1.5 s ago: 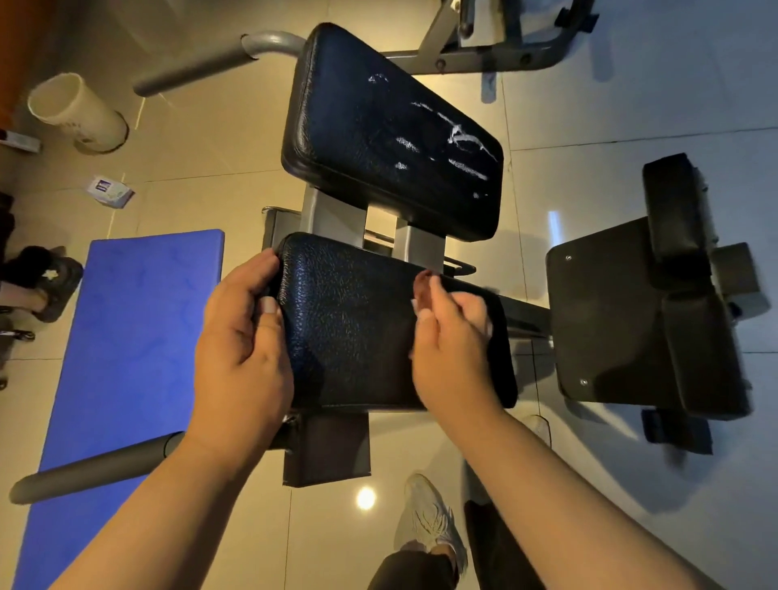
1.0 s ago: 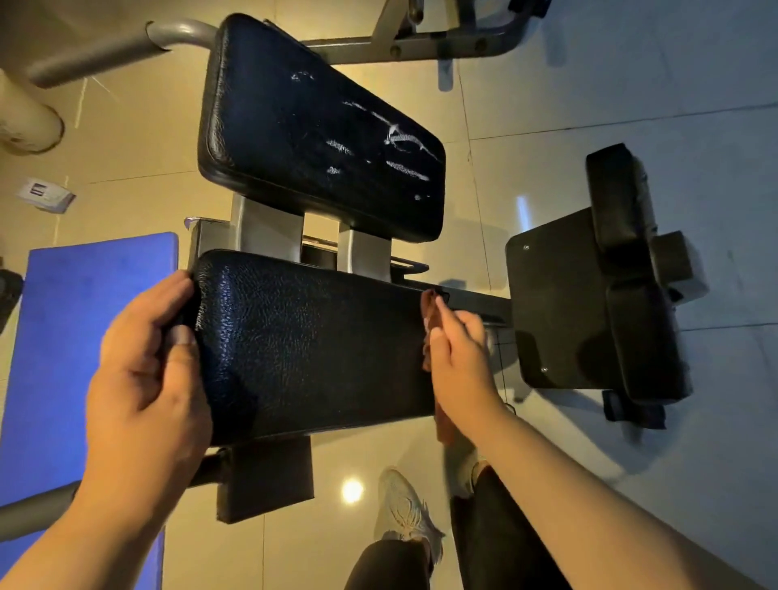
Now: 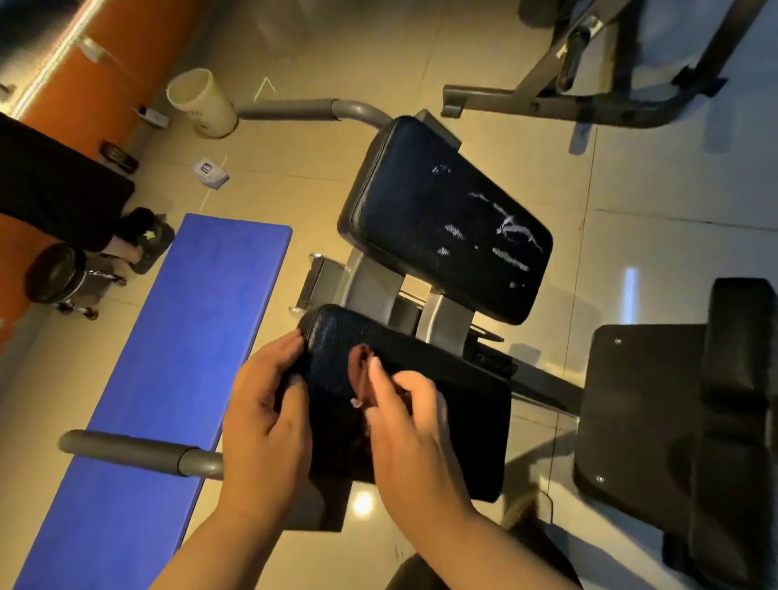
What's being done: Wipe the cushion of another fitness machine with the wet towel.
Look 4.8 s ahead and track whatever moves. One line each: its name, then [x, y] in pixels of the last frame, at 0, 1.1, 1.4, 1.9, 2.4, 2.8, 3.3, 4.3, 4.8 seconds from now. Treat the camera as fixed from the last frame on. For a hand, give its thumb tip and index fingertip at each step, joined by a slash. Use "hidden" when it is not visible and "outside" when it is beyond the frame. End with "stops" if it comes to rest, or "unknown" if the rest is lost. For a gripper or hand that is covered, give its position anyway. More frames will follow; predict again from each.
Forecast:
reddish-brown towel: [361, 375] [449, 177] [429, 152] [445, 161] [472, 162] [497, 224] [518, 232] [539, 250] [539, 263]
left hand: [291, 380]/[305, 336] [388, 193]/[391, 153] [395, 187]/[391, 155] [393, 200]/[392, 156] [459, 221]/[465, 170] [475, 280]/[494, 244] [500, 276]/[520, 249] [515, 287]/[532, 249] [510, 286]/[518, 265]
right hand: [371, 411]/[373, 356] [448, 199]/[446, 183] [422, 190]/[427, 153] [452, 169]/[452, 136] [476, 196]/[488, 173] [514, 256]/[525, 231] [531, 266]/[548, 244] [529, 279]/[543, 255] [532, 283]/[543, 257]

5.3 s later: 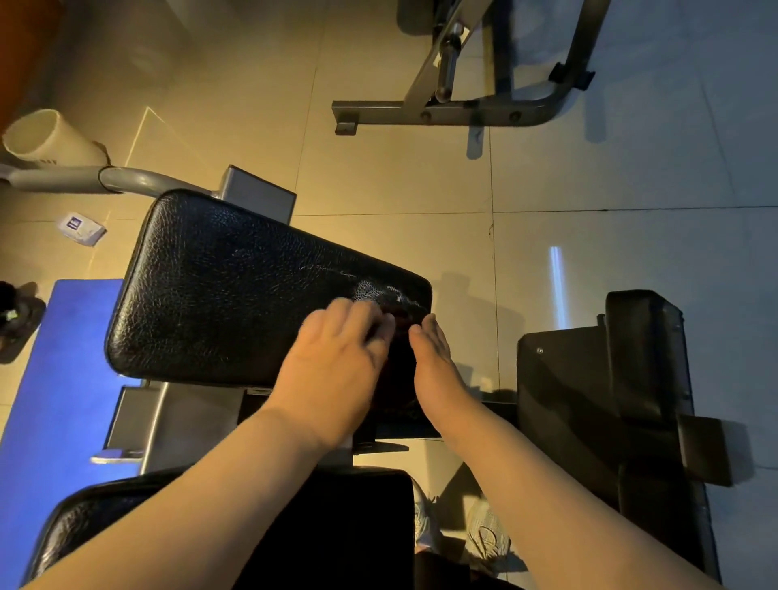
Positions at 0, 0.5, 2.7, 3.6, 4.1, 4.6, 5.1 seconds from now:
reddish-brown towel: [396, 321] [359, 304] [290, 264] [283, 262] [337, 290] [363, 292] [374, 311]
left hand: [364, 360]/[377, 311] [300, 381]/[329, 279] [175, 263]/[145, 204] [203, 278]/[188, 223] [207, 283]/[189, 220] [225, 287]/[190, 221] [285, 324]/[267, 252]
right hand: [414, 324]/[425, 307] [346, 325]/[369, 283] [291, 316]/[289, 268] [255, 319]/[248, 261] [297, 310]/[303, 271] [338, 335]/[350, 293] [361, 317]/[365, 300]

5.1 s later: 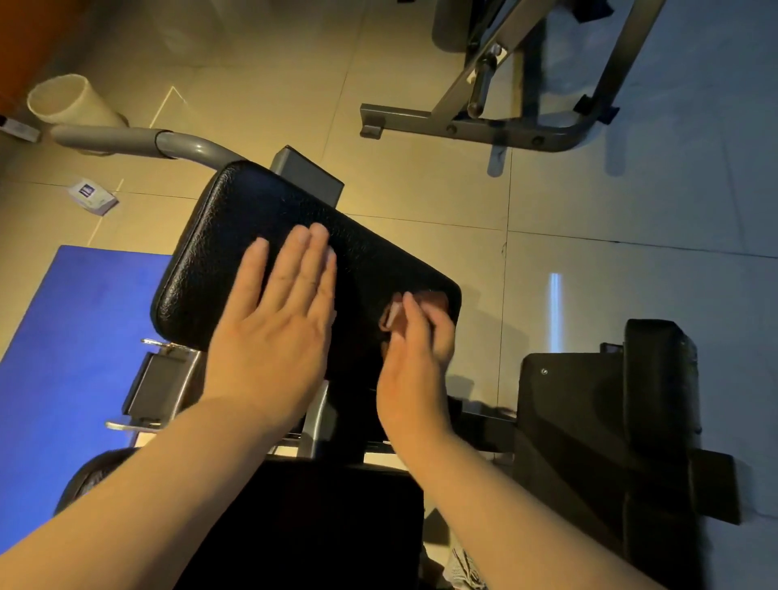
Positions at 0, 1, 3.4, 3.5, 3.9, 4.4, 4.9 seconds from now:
reddish-brown towel: [411, 307] [414, 297] hidden [429, 287] [422, 277] [376, 271] [341, 246]
left hand: [331, 306]/[322, 232] [360, 332]/[357, 262] [369, 394]/[405, 312] [359, 381]/[392, 311] [311, 383]/[327, 310] [292, 365]/[304, 294] [217, 277]/[195, 210]
right hand: [398, 310]/[403, 295] [419, 309]/[428, 278] unknown

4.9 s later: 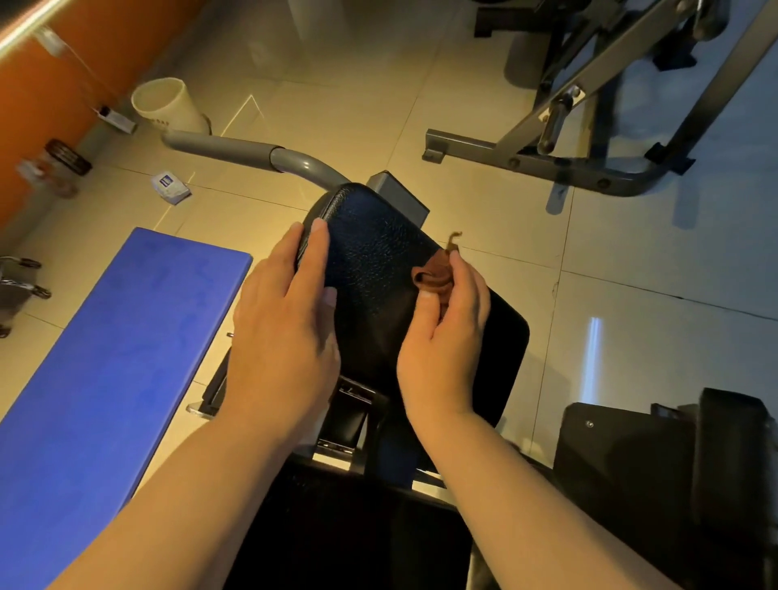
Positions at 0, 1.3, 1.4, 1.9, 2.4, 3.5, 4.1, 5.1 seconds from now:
reddish-brown towel: [435, 276] [395, 354] [449, 351] [392, 338] [328, 307] [502, 337] [372, 282] [454, 443]
left hand: [325, 291]/[316, 227] [311, 332]/[320, 242] [314, 323]/[321, 238] [302, 307]/[304, 239] [293, 336]/[300, 248] [317, 311]/[313, 235] [301, 332]/[312, 248] [259, 464]/[290, 348]
right hand: [434, 290]/[453, 253] [412, 378]/[397, 332] [459, 367]/[451, 329] [379, 351]/[368, 335] [346, 331]/[336, 284] [488, 322]/[503, 321] [354, 288]/[350, 277] [463, 444]/[464, 407]

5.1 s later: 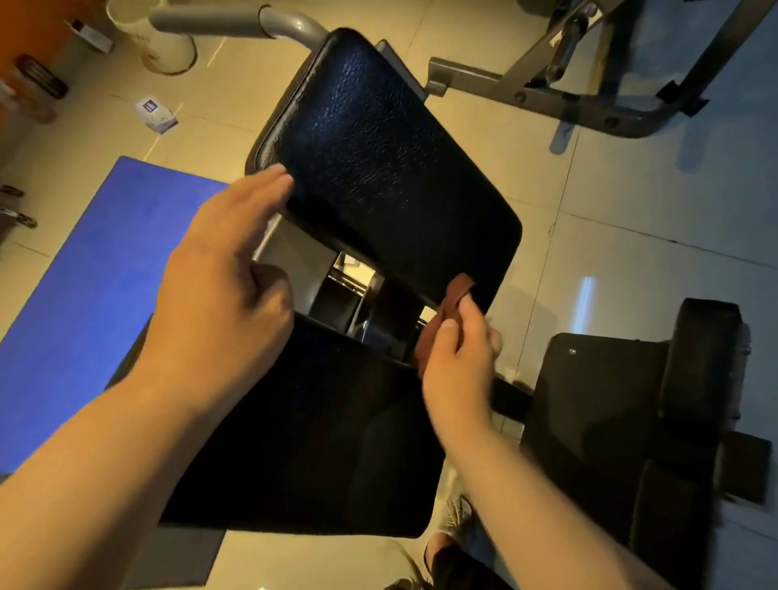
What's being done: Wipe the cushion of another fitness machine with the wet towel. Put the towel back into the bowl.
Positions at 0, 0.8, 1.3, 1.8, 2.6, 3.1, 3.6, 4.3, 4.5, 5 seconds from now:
reddish-brown towel: [442, 319] [412, 358] [347, 402] [313, 447] [381, 190] [605, 385] hidden hidden hidden hidden
left hand: [254, 282]/[283, 175] [168, 411]/[200, 324] [129, 491]/[148, 388] [155, 437]/[173, 333] [318, 199]/[278, 127] [546, 271]/[564, 288] unknown
right hand: [451, 317]/[454, 287] [428, 371]/[427, 339] [344, 419]/[341, 374] [303, 507]/[278, 469] [393, 173]/[385, 139] [618, 396]/[635, 291] unknown

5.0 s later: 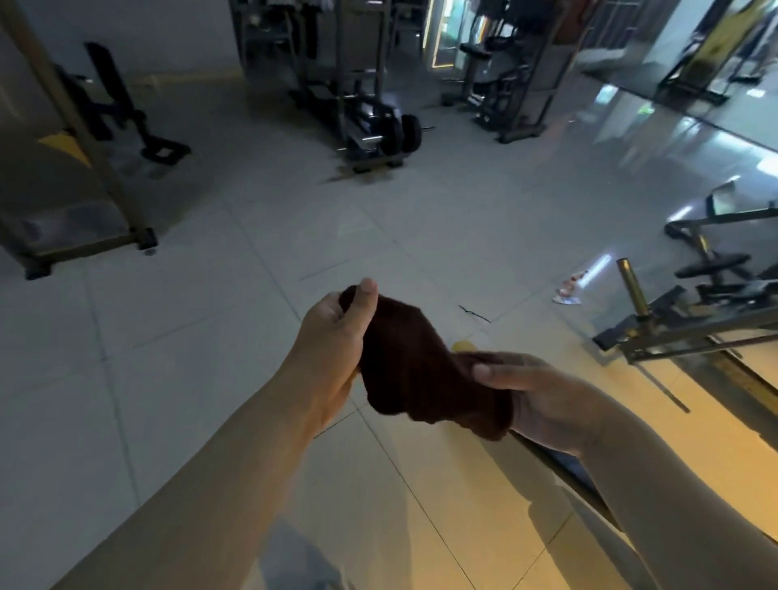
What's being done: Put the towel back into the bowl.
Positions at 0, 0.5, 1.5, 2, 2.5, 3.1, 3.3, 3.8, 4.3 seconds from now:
reddish-brown towel: [416, 367] [451, 303] [478, 189] [466, 177] [493, 198] [493, 257] [483, 280] [470, 332] [471, 338]
left hand: [373, 286]/[384, 303] [445, 275]/[446, 262] [456, 162]/[473, 160] [483, 156]/[482, 162] [496, 189]/[510, 192] [501, 252]/[507, 254] [495, 275]/[498, 279] [473, 322]/[481, 330] [465, 331]/[474, 337]
right hand: [475, 369]/[444, 376] [484, 332]/[481, 304] [484, 184]/[484, 178] [474, 183]/[475, 188] [488, 203]/[489, 209] [488, 261]/[486, 267] [480, 286]/[479, 295] [466, 339]/[469, 344] [459, 339]/[462, 343]

